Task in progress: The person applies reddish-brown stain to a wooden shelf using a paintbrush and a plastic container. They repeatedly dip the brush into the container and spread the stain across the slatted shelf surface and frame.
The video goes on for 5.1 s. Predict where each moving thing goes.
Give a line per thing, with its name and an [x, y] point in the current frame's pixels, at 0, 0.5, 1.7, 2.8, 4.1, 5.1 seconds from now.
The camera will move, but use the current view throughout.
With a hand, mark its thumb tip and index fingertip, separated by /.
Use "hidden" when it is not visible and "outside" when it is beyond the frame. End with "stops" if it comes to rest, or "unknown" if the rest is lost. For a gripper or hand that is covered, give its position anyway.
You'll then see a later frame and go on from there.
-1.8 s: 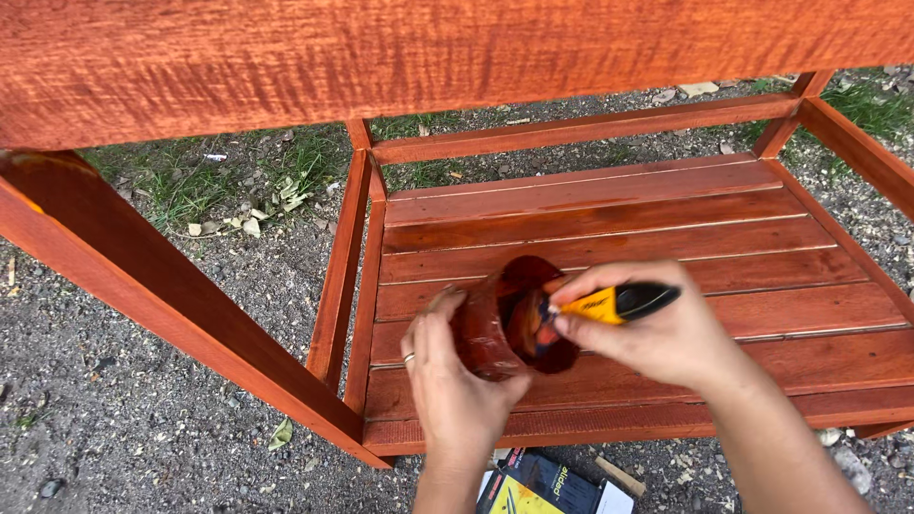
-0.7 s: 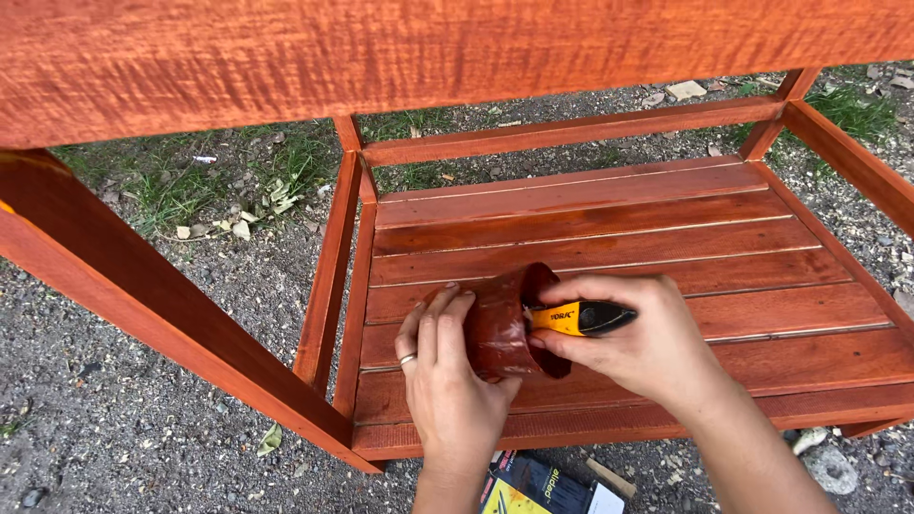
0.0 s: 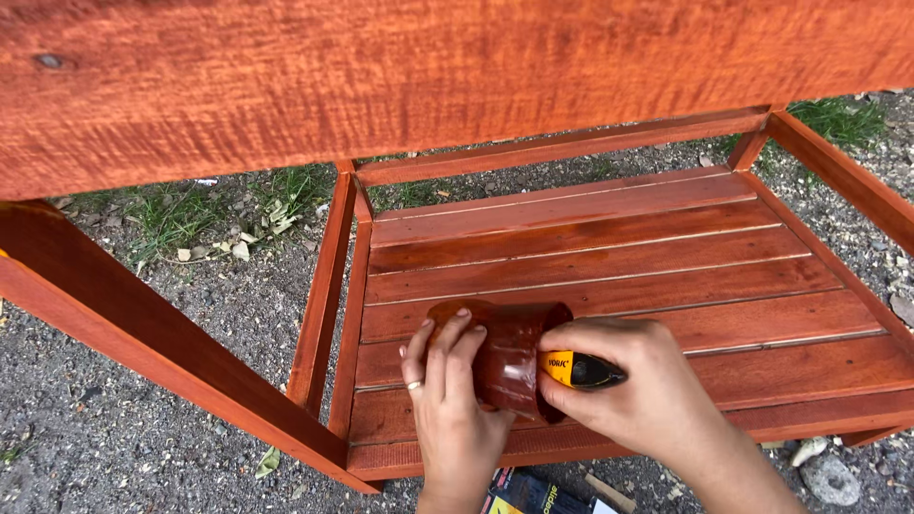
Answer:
stain-coated plastic container: [503, 357] [453, 304] [416, 276] [404, 294] [412, 300] [404, 318]
paintbrush with yellow and black handle: [568, 368] [629, 239] [632, 190] [627, 201] hidden hidden
left hand: [518, 385]/[474, 328] [489, 340]/[408, 302] [455, 299]/[376, 275] [433, 321]/[358, 297] [434, 339]/[365, 305] [433, 343]/[363, 313]
right hand: [546, 382]/[545, 339] [638, 239]/[647, 235] [614, 190]/[653, 184] [614, 199]/[627, 191] [433, 200]/[446, 168] [498, 213]/[510, 182]

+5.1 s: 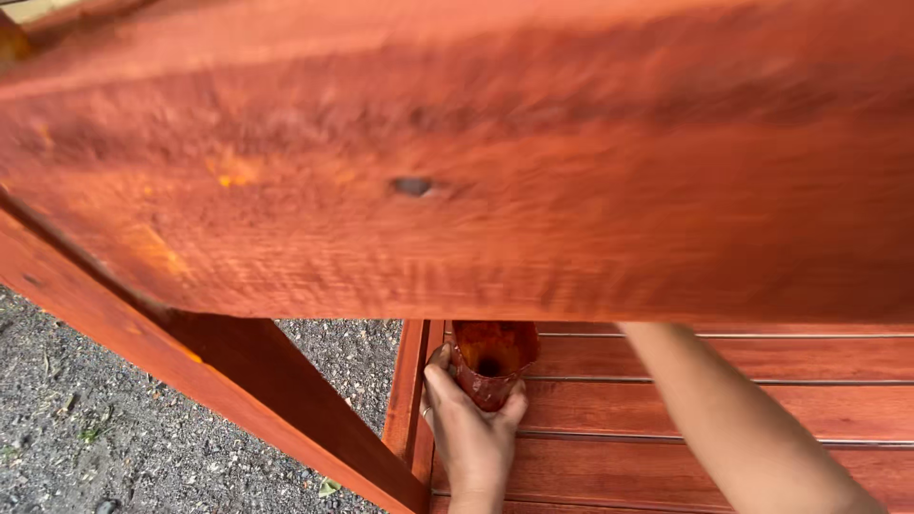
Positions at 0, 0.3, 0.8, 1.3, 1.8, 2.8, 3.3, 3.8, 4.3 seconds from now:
stain-coated plastic container: [490, 360] [483, 364] [641, 358] [780, 386] [778, 393] [681, 360] [646, 386] [649, 394] hidden
paintbrush with yellow and black handle: hidden hidden [887, 289] outside [890, 406] outside hidden hidden hidden
left hand: [520, 392]/[446, 349] [520, 386]/[448, 352] [650, 413]/[584, 332] [773, 442]/[726, 334] [764, 445]/[729, 330] [722, 415]/[616, 341] [689, 403]/[602, 347] [693, 406]/[641, 371] [612, 400]/[586, 373]
right hand: [587, 246]/[604, 214] [692, 254]/[711, 220] outside [894, 433]/[880, 395] [856, 434]/[840, 394] [903, 244]/[910, 243] [795, 272]/[805, 263] [871, 256]/[883, 247] [906, 269]/outside

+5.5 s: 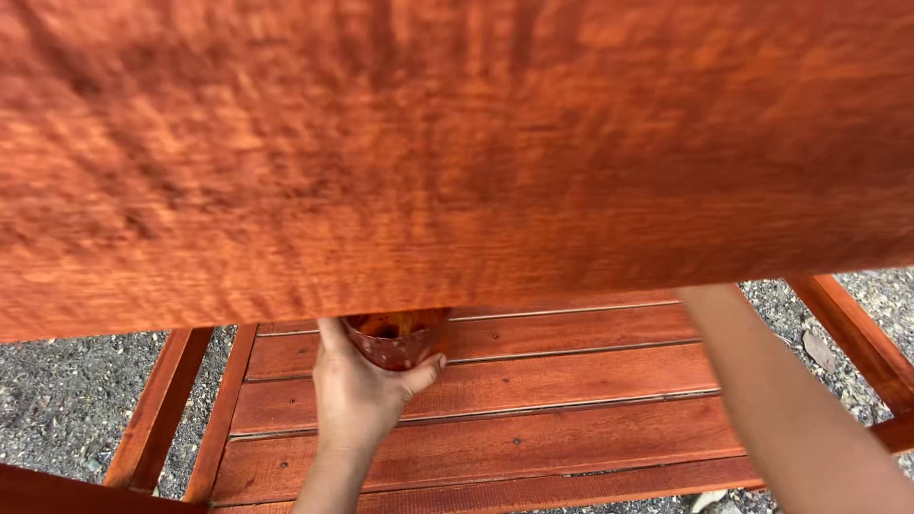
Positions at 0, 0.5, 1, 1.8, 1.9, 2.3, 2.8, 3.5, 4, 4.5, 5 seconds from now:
stain-coated plastic container: [396, 337] [338, 340] [277, 363] [279, 355] [283, 356] [288, 369] [312, 361] [304, 361] [380, 350] [387, 356] [323, 344]
paintbrush with yellow and black handle: hidden hidden hidden hidden hidden [386, 254] [466, 251] [605, 246] [447, 332] [426, 360] [425, 228]
left hand: [444, 357]/[358, 304] [400, 356]/[306, 322] [326, 400]/[205, 371] [324, 381]/[216, 359] [322, 391]/[219, 360] [323, 405]/[220, 374] [333, 409]/[253, 361] [330, 410]/[253, 365] [390, 408]/[313, 332] [393, 399]/[332, 325] [356, 376]/[258, 348]
right hand: [633, 211]/[644, 204] [528, 214]/[540, 204] [469, 216]/[484, 206] [516, 217]/[531, 209] [433, 215]/[424, 211] [401, 246]/[429, 239] [332, 239]/[349, 232] [590, 250]/[619, 244] [428, 353]/[424, 325] [404, 380]/[406, 351] [444, 204]/[464, 193]

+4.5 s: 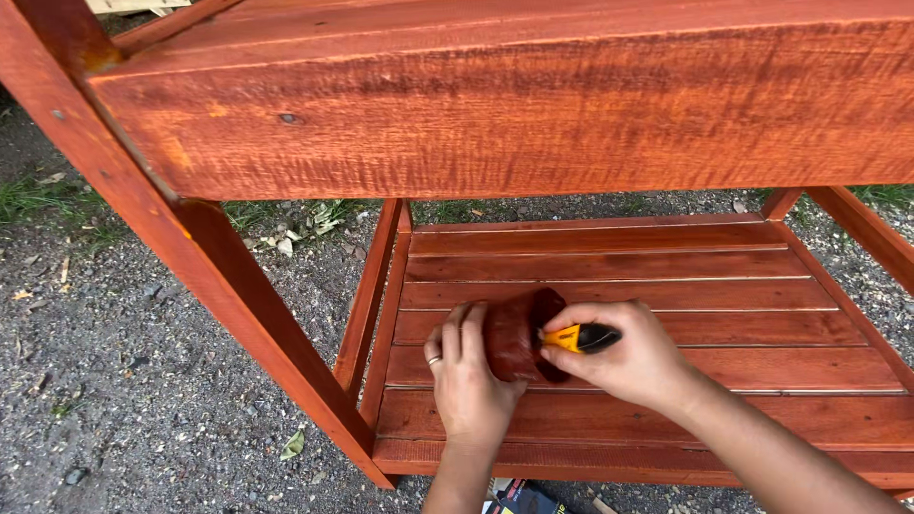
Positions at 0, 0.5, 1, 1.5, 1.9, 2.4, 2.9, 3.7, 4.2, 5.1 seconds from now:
stain-coated plastic container: [523, 337] [461, 325] [440, 317] [443, 312] [438, 318] [438, 318] [437, 319] [528, 310] [560, 367] [588, 345]
paintbrush with yellow and black handle: [568, 338] [536, 236] [468, 213] [443, 213] [624, 216] [508, 220] [513, 220] hidden hidden [710, 326]
left hand: [523, 378]/[482, 305] [487, 356]/[410, 323] [478, 339]/[395, 324] [478, 333]/[397, 318] [475, 341]/[395, 327] [474, 340]/[396, 324] [474, 341]/[394, 323] [559, 335]/[484, 306] [592, 355]/[548, 328] [604, 370]/[550, 309]
right hand: [550, 354]/[549, 330] [557, 215]/[574, 206] [462, 211]/[472, 208] [438, 208]/[449, 202] [615, 215]/[629, 217] [514, 203]/[524, 191] [514, 195]/[538, 185] [641, 191]/[666, 167] [694, 190]/[715, 170] [702, 338]/[707, 313]

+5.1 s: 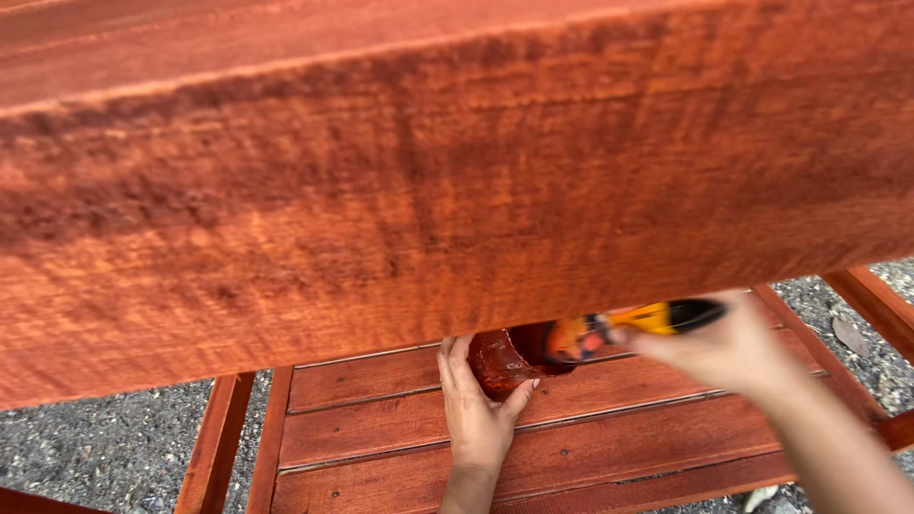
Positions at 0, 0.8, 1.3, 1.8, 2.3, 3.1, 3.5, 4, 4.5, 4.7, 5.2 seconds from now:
stain-coated plastic container: [514, 358] [495, 391] [496, 386] [496, 380] [497, 375] [446, 354] [381, 365] [364, 388] [371, 379] [373, 376] [384, 382]
paintbrush with yellow and black handle: [628, 324] hidden hidden hidden hidden hidden hidden [440, 248] [369, 267] [469, 240] [431, 242]
left hand: [534, 382]/[469, 325] [530, 378]/[505, 362] [527, 382]/[500, 367] [528, 380]/[499, 368] [533, 365]/[499, 365] [478, 359]/[398, 337] [418, 399]/[326, 380] [402, 422]/[306, 410] [407, 412]/[310, 409] [406, 414]/[316, 403] [412, 414]/[325, 400]
right hand: [622, 340]/[625, 310] [679, 213]/[683, 197] [649, 164]/[659, 152] [601, 185]/[612, 174] [579, 216]/[589, 205] [589, 223]/[603, 219] [472, 231]/[491, 221] [440, 242]/[469, 250] [375, 231]/[376, 229] [466, 237]/[483, 230] [431, 236]/[447, 226]

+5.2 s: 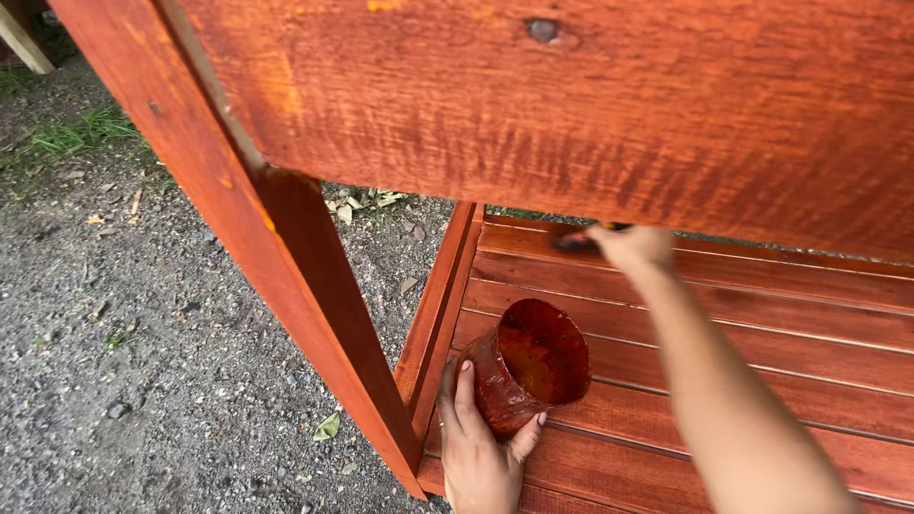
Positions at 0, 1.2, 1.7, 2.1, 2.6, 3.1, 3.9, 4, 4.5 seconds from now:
stain-coated plastic container: [526, 367] [483, 369] [511, 390] [549, 407] [538, 349] [493, 366] [490, 390] [468, 387] [470, 383]
paintbrush with yellow and black handle: [588, 237] [568, 292] outside [614, 435] [700, 295] [682, 316] [585, 293] [514, 276] outside
left hand: [545, 412]/[463, 361] [518, 414]/[431, 374] [539, 451]/[444, 364] [539, 456]/[495, 358] [554, 408]/[471, 330] [530, 407]/[431, 365] [528, 446]/[459, 382] [519, 437]/[453, 388] [511, 435]/[440, 382]
right hand: [592, 231]/[611, 225] [570, 300]/[578, 300] outside [596, 456]/[601, 415] [705, 290]/[711, 287] [679, 322]/[692, 315] [579, 302]/[588, 292] [510, 280]/[518, 271] outside

